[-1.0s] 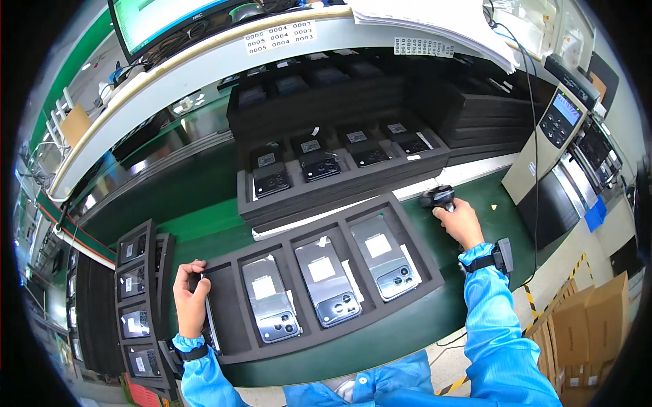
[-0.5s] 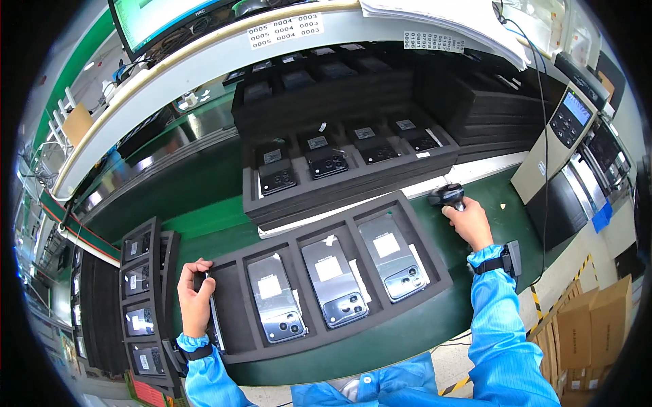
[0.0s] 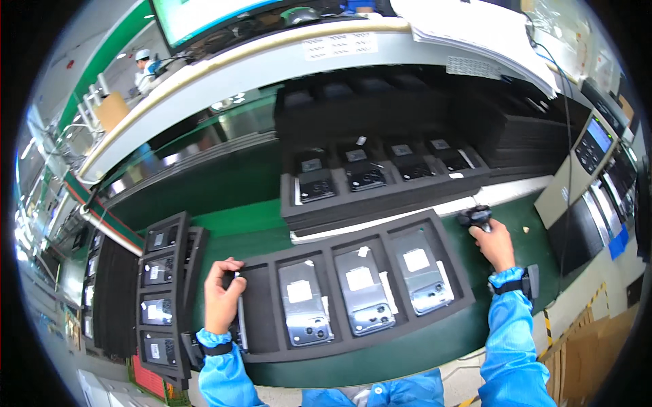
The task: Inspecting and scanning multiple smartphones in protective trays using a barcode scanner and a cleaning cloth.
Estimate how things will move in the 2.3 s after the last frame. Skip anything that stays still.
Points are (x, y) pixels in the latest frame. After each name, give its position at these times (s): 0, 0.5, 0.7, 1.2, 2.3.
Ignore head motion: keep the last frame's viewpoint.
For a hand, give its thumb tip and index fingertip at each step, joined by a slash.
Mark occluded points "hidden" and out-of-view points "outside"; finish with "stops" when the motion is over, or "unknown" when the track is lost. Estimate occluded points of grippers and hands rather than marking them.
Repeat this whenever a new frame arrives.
left hand: (241, 281)/(238, 271) (253, 277)/(247, 269) stops
right hand: (475, 230)/(482, 229) (478, 227)/(483, 229) (476, 220)/(486, 218) (580, 184)/(573, 180) (576, 213)/(571, 215)

